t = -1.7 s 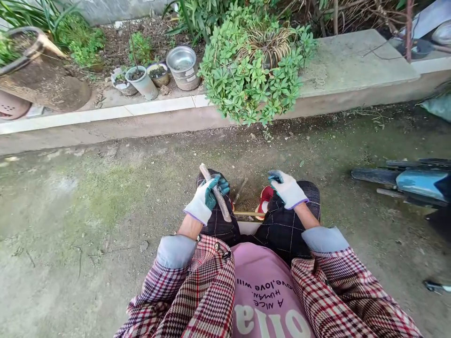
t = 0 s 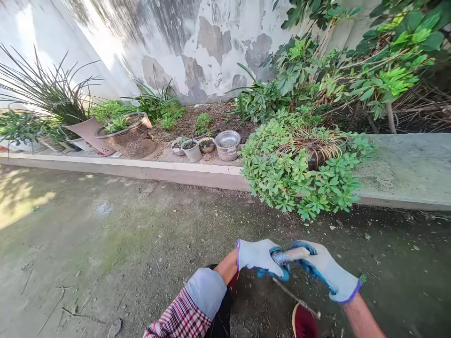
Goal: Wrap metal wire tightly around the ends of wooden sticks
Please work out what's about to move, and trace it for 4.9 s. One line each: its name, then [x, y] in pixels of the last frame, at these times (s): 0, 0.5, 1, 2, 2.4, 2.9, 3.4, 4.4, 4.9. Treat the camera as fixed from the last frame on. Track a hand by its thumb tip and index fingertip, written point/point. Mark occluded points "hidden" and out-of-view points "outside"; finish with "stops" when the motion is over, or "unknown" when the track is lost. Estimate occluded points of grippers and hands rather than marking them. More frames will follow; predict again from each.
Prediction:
thick wooden stick wound with wire: [282, 257] [266, 258] [272, 234] [270, 227] [266, 231] [270, 259] [277, 247] [279, 246] [252, 237]
thin wooden stick with wire: [296, 298] [287, 297] [278, 297] [280, 267] [279, 267] [287, 272] [285, 271] [286, 276] [281, 272]
left hand: [287, 282]/[281, 272] [270, 267]/[271, 263] [279, 249]/[277, 243] [278, 238]/[272, 232] [269, 238]/[268, 230] [266, 271]/[268, 267] [280, 265]/[279, 256] [280, 260]/[282, 254] [261, 243]/[263, 238]
right hand: [293, 252]/[291, 255] [287, 261]/[287, 267] [290, 246]/[288, 249] [288, 243]/[287, 246] [283, 249]/[280, 252] [284, 254]/[283, 258] [291, 238]/[290, 242] [295, 242]/[293, 243] [282, 253]/[280, 258]

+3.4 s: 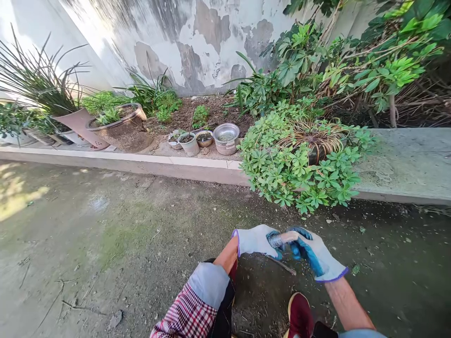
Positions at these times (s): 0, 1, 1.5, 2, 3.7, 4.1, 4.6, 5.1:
thick wooden stick wound with wire: [275, 241] [277, 240] [250, 231] [275, 238] [261, 216] [259, 219] [260, 218] [261, 216]
left hand: [278, 258]/[277, 250] [278, 254]/[280, 248] [259, 237]/[261, 232] [276, 250]/[277, 242] [272, 224]/[272, 214] [275, 222]/[270, 213] [276, 223]/[270, 213] [274, 225]/[271, 215]
right hand: [290, 232]/[288, 236] [293, 236]/[291, 237] [280, 247]/[278, 251] [286, 236]/[286, 238] [288, 234]/[283, 235] [285, 238]/[280, 237] [282, 239]/[277, 240] [286, 237]/[283, 237]

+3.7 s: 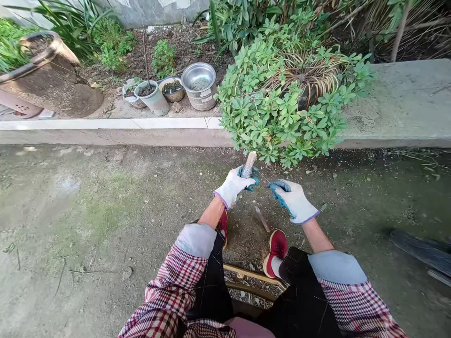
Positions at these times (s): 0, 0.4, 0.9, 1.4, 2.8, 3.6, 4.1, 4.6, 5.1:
thick wooden stick wound with wire: [245, 175] [243, 179] [243, 177] [245, 175] [244, 172] [243, 180] [262, 188] [245, 173] [259, 178]
thin wooden stick with wire: [261, 217] [262, 215] [260, 217] [259, 217] [260, 217] [262, 216] [265, 217] [256, 212] [250, 213]
left hand: [256, 181]/[257, 171] [259, 179]/[254, 171] [259, 180]/[254, 171] [258, 182]/[255, 173] [256, 180]/[251, 173] [250, 189]/[250, 179] [267, 199]/[261, 194] [258, 175]/[253, 169] [262, 174]/[257, 171]
right hand: [272, 189]/[267, 190] [269, 192]/[264, 192] [265, 194]/[261, 196] [269, 192]/[266, 192] [263, 197]/[262, 198] [265, 196]/[264, 198] [276, 191]/[275, 192] [258, 196]/[255, 191] [264, 187]/[264, 189]

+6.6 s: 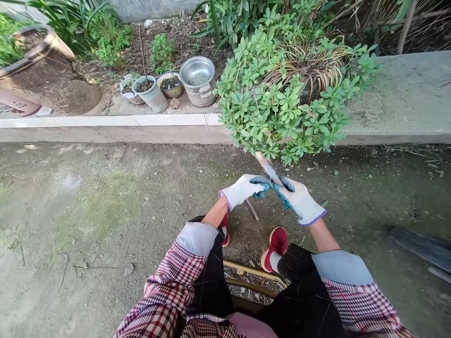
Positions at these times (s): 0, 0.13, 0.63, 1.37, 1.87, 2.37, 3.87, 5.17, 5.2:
thick wooden stick wound with wire: [273, 177] [274, 178] [265, 205] [269, 203] [277, 181] [259, 216] [272, 191] [261, 213] [263, 212]
thin wooden stick with wire: [252, 208] [250, 208] [246, 210] [248, 211] [246, 214] hidden [232, 214] [236, 210] [237, 210]
left hand: [268, 188]/[271, 187] [264, 187]/[268, 185] [255, 193]/[258, 194] stops
right hand: [275, 186]/[274, 186] [273, 186]/[276, 189] [271, 216]/[274, 217] [275, 212]/[275, 213] [276, 192]/[279, 193] [271, 223]/[275, 223] [275, 200]/[278, 201] [274, 220]/[277, 219] [275, 218]/[277, 218]

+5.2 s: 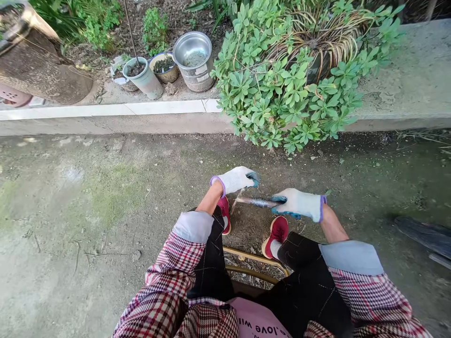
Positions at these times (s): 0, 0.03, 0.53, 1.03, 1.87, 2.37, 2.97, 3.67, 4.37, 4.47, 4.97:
thick wooden stick wound with wire: [262, 203] [264, 202] [274, 174] [264, 200] [266, 196] [274, 185] [271, 172] [269, 167] [254, 190] [253, 190] [246, 186]
left hand: [253, 184]/[255, 186] [253, 185]/[255, 187] [259, 183]/[265, 184] [254, 185]/[257, 187] [256, 188]/[261, 189] [261, 185]/[264, 186] [265, 183]/[268, 180] [258, 163]/[254, 161] [267, 197]/[270, 169] [267, 197]/[270, 169] [264, 192]/[255, 184]
right hand: [275, 210]/[278, 209] [276, 208]/[278, 208] [273, 184]/[276, 185] [275, 207]/[276, 207] [275, 209]/[278, 207] [275, 190]/[274, 190] [275, 183]/[275, 180] [272, 180]/[274, 171] [281, 190]/[272, 184] [291, 191]/[281, 185] [285, 199]/[281, 190]

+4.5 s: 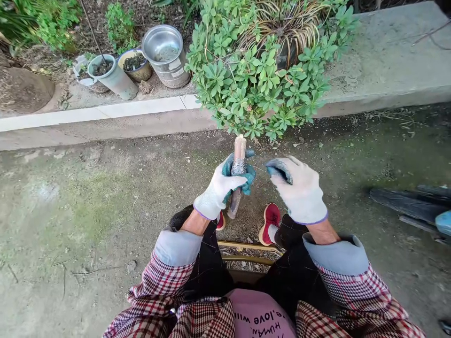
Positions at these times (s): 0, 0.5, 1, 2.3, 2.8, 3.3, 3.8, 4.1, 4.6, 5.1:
thick wooden stick wound with wire: [237, 177] [230, 173] [228, 171] [237, 179] [237, 179] [233, 177] [248, 185] [248, 183] [241, 179] [232, 178]
left hand: [251, 180]/[252, 155] [247, 176]/[239, 170] [249, 175]/[238, 166] [258, 180]/[254, 177] [256, 187]/[251, 183] [254, 184]/[249, 178] [255, 189]/[253, 181] [259, 189]/[252, 184] [252, 186]/[246, 181] [251, 185]/[247, 182]
right hand: [273, 172]/[264, 169] [268, 181]/[264, 172] [266, 179]/[267, 180] [261, 180]/[257, 176] [266, 183]/[259, 180] [260, 190]/[252, 187] [259, 184]/[260, 183] [259, 184]/[263, 185] [257, 180]/[262, 182] [273, 175]/[274, 174]

